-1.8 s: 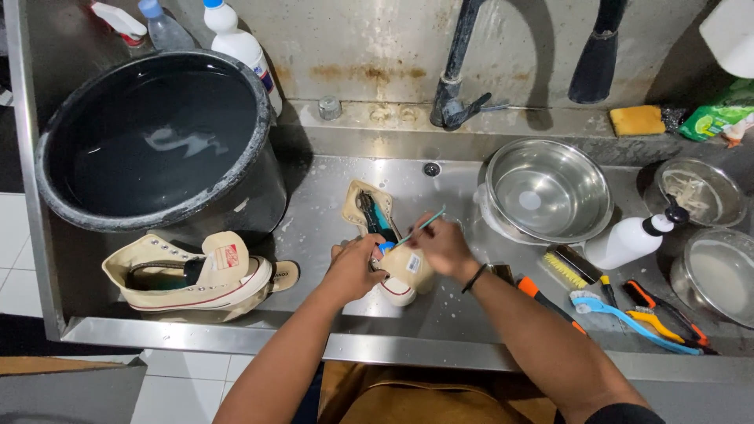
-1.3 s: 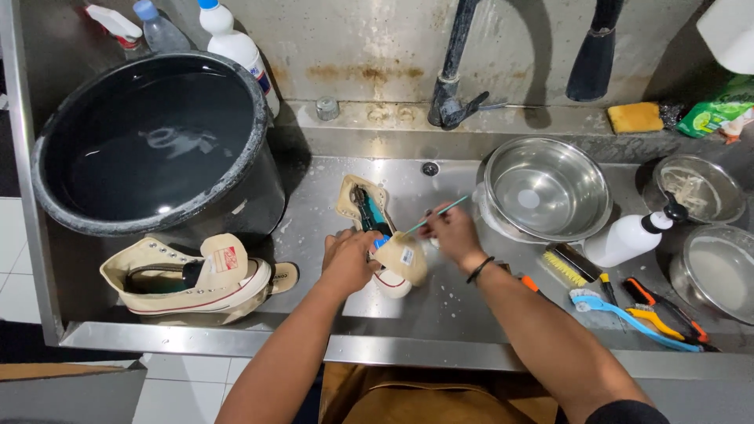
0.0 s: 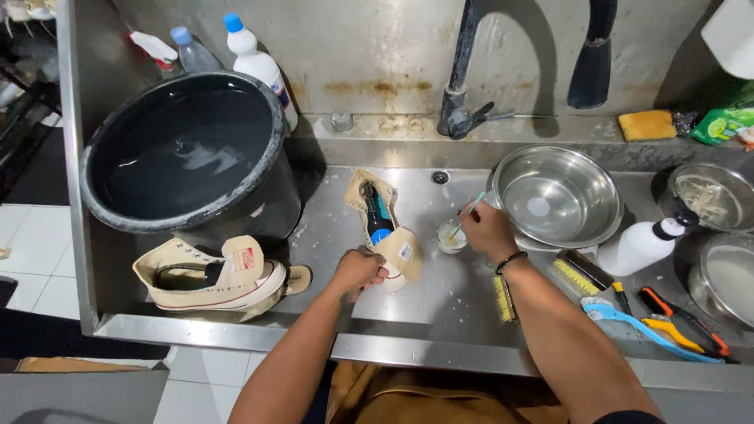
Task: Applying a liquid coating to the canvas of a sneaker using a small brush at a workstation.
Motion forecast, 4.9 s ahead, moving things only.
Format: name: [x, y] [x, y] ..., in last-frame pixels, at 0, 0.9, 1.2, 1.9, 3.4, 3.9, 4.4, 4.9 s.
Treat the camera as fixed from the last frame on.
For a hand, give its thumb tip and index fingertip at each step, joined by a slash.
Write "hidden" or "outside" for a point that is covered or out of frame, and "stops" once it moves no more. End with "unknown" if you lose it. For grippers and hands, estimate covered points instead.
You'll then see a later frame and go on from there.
thin teal paintbrush: [468, 214] [429, 227] [423, 232] [436, 222] [428, 230] [435, 231] [439, 210] [432, 233]
left hand: [382, 262]/[381, 266] [380, 245]/[395, 251] [377, 243]/[392, 248] [385, 240]/[394, 239] [391, 238]/[392, 233] [390, 238]/[389, 231] [388, 244]/[389, 241] [388, 239]/[387, 237]
right hand: [465, 214]/[467, 215] [421, 225]/[424, 223] [417, 232]/[418, 234] [429, 224]/[428, 226] [426, 226]/[426, 229] [429, 228]/[431, 231] [434, 208]/[434, 210] [423, 233]/[425, 239]

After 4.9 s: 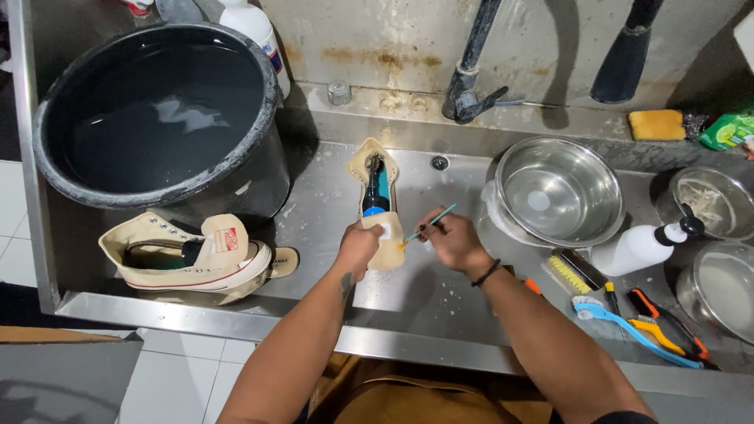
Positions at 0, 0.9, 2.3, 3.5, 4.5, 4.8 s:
cream high-top canvas sneaker: [377, 205] [377, 205] [380, 236] [373, 237] [381, 241] [381, 242]
thin teal paintbrush: [428, 225] [461, 203] [434, 215] [398, 236] [419, 225] [431, 214]
left hand: [381, 227]/[379, 225] [371, 233]/[358, 228] [371, 204]/[376, 198] [361, 242]/[359, 182] [373, 242]/[373, 187] [375, 249]/[384, 188]
right hand: [419, 224]/[420, 230] [457, 205]/[455, 201] [428, 214]/[427, 216] [395, 239]/[388, 236] [417, 222]/[416, 222] [431, 212]/[430, 210]

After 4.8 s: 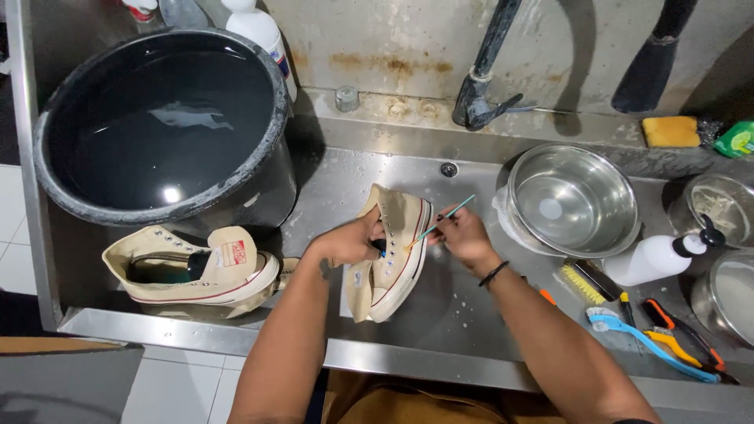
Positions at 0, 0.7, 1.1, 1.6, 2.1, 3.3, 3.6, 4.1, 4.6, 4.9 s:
cream high-top canvas sneaker: [391, 252] [389, 259] [390, 261] [389, 267] [389, 267] [395, 260] [397, 255] [399, 246] [390, 218] [381, 196]
thin teal paintbrush: [441, 221] [491, 200] [455, 212] [461, 208] [480, 214] [472, 201] [472, 197] [474, 194] [505, 196] [477, 207]
left hand: [385, 260]/[394, 196] [378, 235]/[396, 216] [383, 241]/[403, 225] [382, 247]/[400, 236] [380, 227]/[387, 231] [389, 217]/[402, 210] [387, 223]/[403, 204] [382, 228]/[400, 198] [370, 205]/[378, 169] [360, 195]/[349, 154]
right hand: [440, 219]/[439, 217] [486, 201]/[486, 197] [454, 210]/[453, 208] [459, 206]/[458, 205] [482, 208]/[481, 206] [467, 199]/[472, 196] [476, 189]/[478, 189] [476, 187]/[479, 189] [505, 185]/[508, 191] [475, 205]/[474, 211]

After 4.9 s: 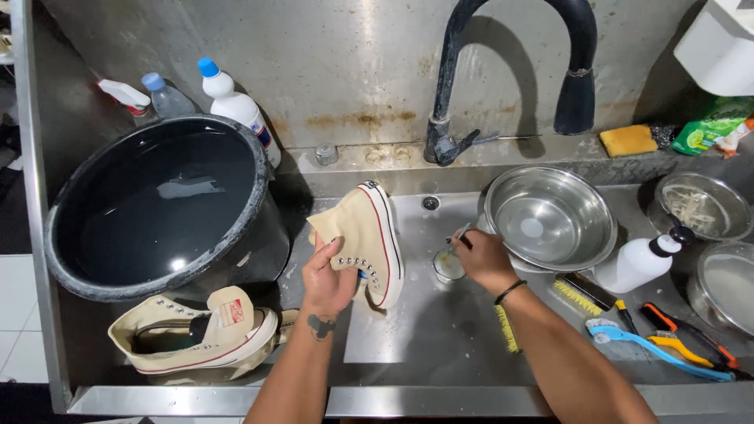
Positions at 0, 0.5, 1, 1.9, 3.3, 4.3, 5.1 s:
cream high-top canvas sneaker: [363, 243] [379, 252] [379, 247] [373, 236] stops
thin teal paintbrush: [459, 239] [454, 207] [437, 203] [419, 217] [436, 220] [413, 225] [418, 227]
left hand: [342, 245]/[329, 209] [345, 238]/[360, 213] [347, 241]/[378, 215] [344, 239]/[379, 223] [352, 242]/[349, 268] [362, 261]/[355, 279] [367, 261]/[360, 272]
right hand: [457, 238]/[457, 244] [461, 197]/[459, 206] [442, 194]/[438, 203] [422, 208]/[420, 215] [433, 211]/[437, 214] [413, 214]/[413, 219] [419, 215]/[419, 222]

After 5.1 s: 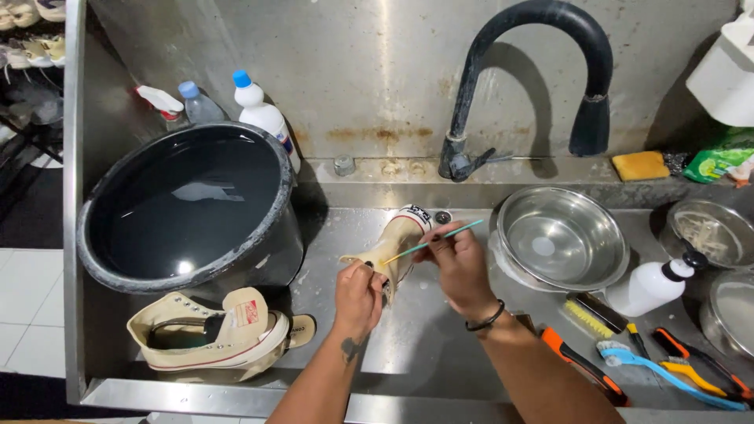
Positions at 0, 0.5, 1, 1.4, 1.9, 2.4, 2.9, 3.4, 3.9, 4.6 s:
cream high-top canvas sneaker: [391, 249] [390, 252] [394, 250] [393, 258] [393, 257] [399, 254] [404, 250] [405, 250] [403, 252] [410, 258]
thin teal paintbrush: [432, 243] [424, 243] [443, 234] [521, 230] [498, 251] [463, 216] [467, 204] [464, 197] [466, 203] [472, 212]
left hand: [379, 273]/[372, 284] [363, 265]/[372, 280] [381, 261]/[384, 267] [376, 254]/[380, 239] [363, 266]/[369, 263] [395, 274]/[395, 249] [403, 280]/[410, 261] [404, 278]/[412, 263] [399, 276]/[404, 254] [402, 275]/[402, 252]
right hand: [433, 231]/[433, 237] [424, 235]/[423, 241] [442, 226]/[444, 231] [515, 225]/[524, 222] [501, 246]/[498, 246] [462, 207]/[467, 209] [462, 201]/[469, 198] [460, 194]/[464, 192] [462, 197]/[467, 199] [468, 203]/[476, 205]

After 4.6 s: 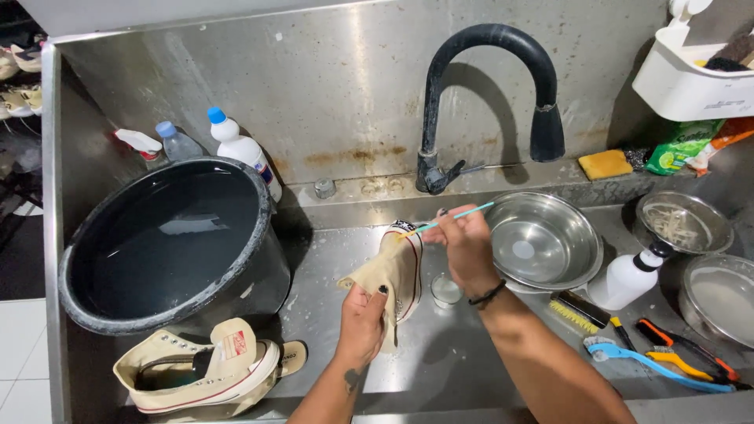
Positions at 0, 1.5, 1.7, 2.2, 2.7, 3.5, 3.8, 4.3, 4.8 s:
cream high-top canvas sneaker: [391, 272] [374, 276] [370, 280] [368, 280] [365, 280] [370, 278] stops
thin teal paintbrush: [445, 221] [445, 229] [415, 227] [396, 242] [390, 242] [416, 226] [430, 235] [465, 270] [432, 230]
left hand: [384, 289]/[383, 267] [335, 272]/[347, 260] [320, 268]/[349, 256] [310, 277]/[350, 259] [303, 275]/[349, 252] [324, 275]/[356, 255] [344, 279]/[355, 262] [339, 277]/[343, 253] [331, 273]/[351, 246]
right hand: [441, 214]/[449, 214] [442, 220]/[445, 224] [413, 220]/[413, 224] [397, 236]/[397, 238] [391, 238]/[393, 238] [415, 226]/[418, 223] [430, 233]/[425, 239] [463, 268]/[463, 276] [434, 222]/[432, 225]

